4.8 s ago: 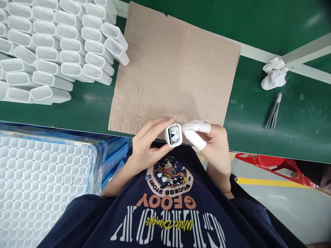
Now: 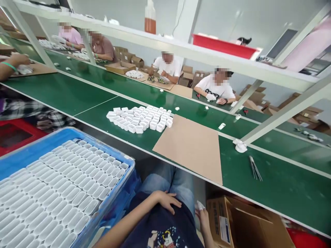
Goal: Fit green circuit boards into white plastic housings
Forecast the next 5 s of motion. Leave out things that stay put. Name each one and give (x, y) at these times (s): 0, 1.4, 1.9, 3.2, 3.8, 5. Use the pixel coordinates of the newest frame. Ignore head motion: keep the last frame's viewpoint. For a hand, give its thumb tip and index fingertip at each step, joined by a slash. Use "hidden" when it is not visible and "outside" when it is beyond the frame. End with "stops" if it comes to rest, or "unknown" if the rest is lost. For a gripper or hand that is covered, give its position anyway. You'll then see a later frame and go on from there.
white plastic housing: (160, 127) (157, 132) (181, 151) (191, 151) (189, 149) (193, 150)
green circuit board: (177, 108) hidden (197, 152) (198, 148) (193, 146) (194, 146)
left hand: (178, 219)/(183, 211) (163, 134)/(156, 132) (182, 153)/(182, 146) (190, 154)/(194, 142) stops
right hand: (195, 200)/(192, 204) (191, 125)/(193, 125) (197, 165)/(196, 152) (196, 156)/(200, 140) (193, 152)/(195, 139) (191, 149)/(193, 143)

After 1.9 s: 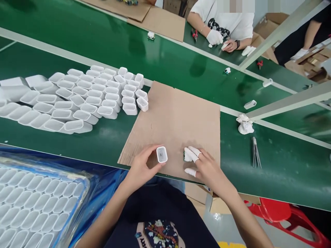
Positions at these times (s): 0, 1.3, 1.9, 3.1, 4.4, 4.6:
white plastic housing: (162, 155) (175, 174) (173, 171) (179, 164) (177, 161) (176, 149)
green circuit board: (187, 154) (189, 187) (178, 177) (182, 163) (179, 160) (175, 150)
left hand: (163, 161)/(163, 148) (174, 179)/(180, 158) (173, 176)/(181, 155) (174, 168)/(183, 151) (171, 161)/(181, 150) (166, 155)/(174, 140)
right hand: (187, 165)/(185, 148) (185, 202)/(195, 176) (178, 188)/(183, 168) (176, 169)/(181, 148) (181, 159)/(177, 154) (177, 149)/(175, 142)

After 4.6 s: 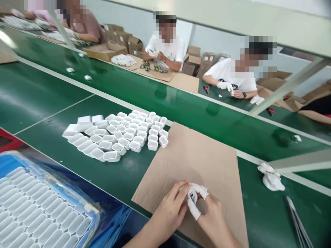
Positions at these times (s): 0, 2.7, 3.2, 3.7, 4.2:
white plastic housing: (192, 195) outside stops
white plastic housing: (163, 141) (169, 145) (190, 158) (187, 161) (186, 166)
left hand: (181, 201)/(191, 184) (172, 153)/(173, 150) (194, 169)/(192, 154) (192, 175)/(196, 159) (193, 171)/(194, 163)

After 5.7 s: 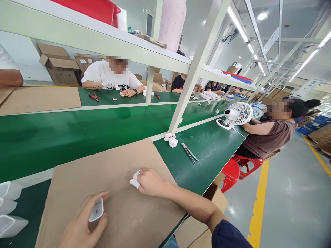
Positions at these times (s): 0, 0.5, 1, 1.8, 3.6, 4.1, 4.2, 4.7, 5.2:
white plastic housing: (96, 209) (95, 209) (95, 210) (96, 210) hidden hidden hidden (86, 202) (86, 200)
right hand: (130, 183)/(138, 183) (140, 180)/(140, 185) (135, 183)/(138, 186) (134, 185)/(138, 187) unknown

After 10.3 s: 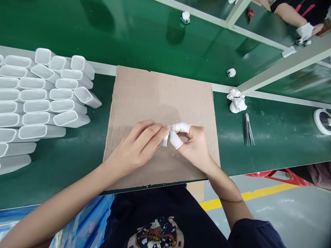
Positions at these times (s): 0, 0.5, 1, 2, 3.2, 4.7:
white plastic housing: (165, 136) (166, 141) (160, 127) (164, 157) (169, 158) (169, 144)
green circuit board: hidden (168, 142) (160, 128) (164, 158) (168, 158) (170, 145)
green circuit board: (231, 72) (231, 72) (220, 86) (176, 144) (176, 134) (176, 134)
left hand: (160, 139)/(171, 128) (160, 139)/(173, 128) (153, 129)/(161, 116) (168, 161)/(174, 139) (174, 162)/(179, 142) (166, 146)/(176, 134)
right hand: (171, 132)/(165, 136) (176, 128)/(173, 130) unknown

